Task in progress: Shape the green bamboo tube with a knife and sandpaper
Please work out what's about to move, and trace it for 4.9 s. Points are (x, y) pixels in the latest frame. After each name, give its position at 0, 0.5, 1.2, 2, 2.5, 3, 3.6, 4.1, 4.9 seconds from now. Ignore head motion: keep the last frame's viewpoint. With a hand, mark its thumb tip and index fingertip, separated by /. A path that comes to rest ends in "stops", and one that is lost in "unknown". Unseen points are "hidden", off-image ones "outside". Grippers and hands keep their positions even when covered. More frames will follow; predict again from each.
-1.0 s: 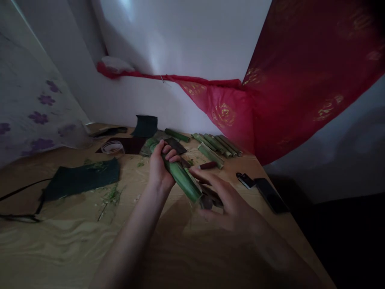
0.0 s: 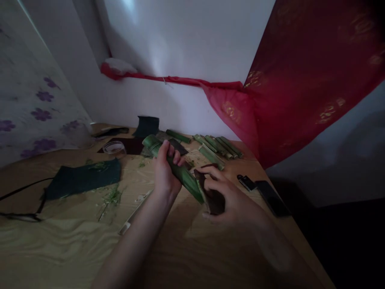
green bamboo half-tube: (175, 167) (174, 165) (175, 168) (170, 165) (182, 170) (178, 168) (153, 166) (162, 163) (175, 170)
brown sandpaper sheet with green stains: (211, 195) (211, 204) (208, 207) (217, 212) (210, 218) (210, 223) (209, 218) (212, 220) (218, 224)
left hand: (172, 139)/(167, 153) (179, 144)/(173, 149) (173, 142)/(173, 162) (168, 142)/(163, 154) (185, 149)/(179, 161) (191, 148)/(182, 159) (161, 141)/(147, 155) (163, 143)/(150, 157) (160, 132)/(157, 155)
right hand: (202, 215)/(211, 199) (194, 197)/(198, 171) (194, 191)/(199, 178) (205, 191)/(203, 178) (198, 195)/(206, 194) (192, 197)/(205, 197) (197, 195)/(200, 195) (203, 192)/(213, 189) (202, 200)/(206, 195)

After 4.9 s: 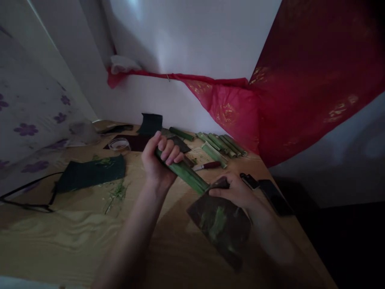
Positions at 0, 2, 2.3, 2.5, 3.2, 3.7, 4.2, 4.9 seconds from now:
green bamboo half-tube: (177, 167) (219, 166) (222, 167) (214, 161) (211, 163) (213, 165) (211, 164) (193, 157)
brown sandpaper sheet with green stains: (219, 221) (240, 168) (239, 168) (239, 168) (231, 165) (234, 162) (227, 175) (252, 162)
left hand: (163, 129)/(161, 153) (229, 175)/(225, 174) (227, 174)/(224, 171) (218, 171)/(215, 167) (207, 177)/(206, 166) (207, 178)/(208, 168) (205, 176)/(206, 166) (200, 164)/(207, 150)
right hand: (204, 197)/(208, 193) (238, 167)/(250, 168) unknown

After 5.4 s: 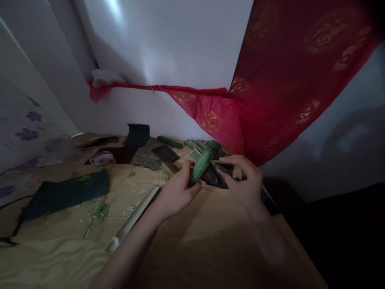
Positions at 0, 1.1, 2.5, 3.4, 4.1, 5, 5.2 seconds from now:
green bamboo half-tube: (197, 173) (181, 165) (199, 172) (199, 173) (198, 170) (200, 172) (201, 173)
brown sandpaper sheet with green stains: (217, 176) (205, 200) (215, 172) (214, 182) (217, 178) (216, 177) (214, 186)
left hand: (199, 181)/(199, 170) (186, 168)/(182, 160) (199, 181)/(197, 175) (200, 181)/(198, 174) (200, 178)/(197, 173) (202, 178)/(197, 175) (204, 179)/(199, 175)
right hand: (220, 168)/(221, 162) (207, 196)/(189, 187) (217, 165)/(212, 164) (217, 168)/(210, 166) (220, 167)/(220, 165) (218, 165)/(213, 165) (215, 169)/(210, 170)

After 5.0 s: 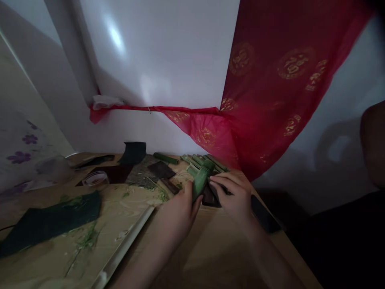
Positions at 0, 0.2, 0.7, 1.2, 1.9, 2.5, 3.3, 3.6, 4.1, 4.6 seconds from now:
brown sandpaper sheet with green stains: (212, 195) (211, 205) (212, 192) (208, 201) (210, 199) (213, 193) (221, 189) (216, 198) (216, 201) (213, 200)
right hand: (213, 183)/(208, 183) (211, 187)/(205, 188) (214, 182)/(208, 182) (211, 184)/(205, 184) (213, 185)/(204, 185) (215, 182)/(212, 183) (225, 173)/(224, 173) (217, 183)/(214, 185) (215, 186)/(218, 185) (212, 186)/(212, 189)

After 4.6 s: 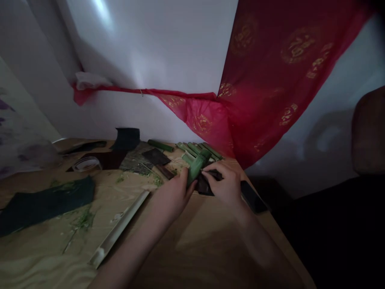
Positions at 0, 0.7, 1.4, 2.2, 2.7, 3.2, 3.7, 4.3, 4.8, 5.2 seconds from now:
green bamboo half-tube: (192, 175) (191, 176) (190, 174) (181, 180) (176, 172) (170, 170) (168, 166) (190, 176) (178, 173) (174, 174)
brown sandpaper sheet with green stains: (206, 184) (204, 191) (202, 185) (205, 179) (201, 168) (200, 179) (194, 172) (196, 190) (192, 186) (192, 186)
left hand: (195, 182)/(188, 179) (194, 182)/(189, 179) (192, 181)/(187, 177) (193, 168)/(190, 167) (192, 171)/(182, 163) (190, 171)/(180, 159) (186, 172)/(172, 160) (199, 197)/(193, 161) (199, 181)/(192, 167) (191, 174)/(186, 160)
right hand: (206, 171)/(206, 174) (205, 173)/(201, 178) (202, 171)/(199, 173) (211, 167)/(212, 168) (213, 162)/(217, 154) unknown

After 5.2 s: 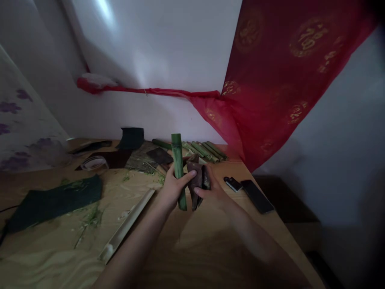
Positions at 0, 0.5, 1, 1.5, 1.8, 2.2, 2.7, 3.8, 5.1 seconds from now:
green bamboo half-tube: (179, 172) (162, 164) (162, 162) (166, 163) (164, 163) (171, 162) (189, 170) (188, 182) (189, 178)
brown sandpaper sheet with green stains: (197, 184) (193, 170) (192, 174) (198, 167) (193, 168) (192, 172) (201, 188) (198, 176) (204, 188)
left hand: (196, 172)/(191, 158) (180, 158)/(172, 159) (178, 158)/(172, 154) (183, 168)/(171, 147) (180, 167)/(169, 148) (183, 170)/(172, 151) (201, 180)/(191, 165) (197, 184)/(188, 155) (185, 168)/(190, 164)
right hand: (193, 189)/(194, 169) (190, 180)/(194, 169) (198, 176)/(193, 171) (216, 165)/(228, 143) (199, 181)/(202, 155) (202, 175)/(196, 169) (192, 185)/(188, 177) (197, 179)/(190, 161) (197, 185)/(202, 161)

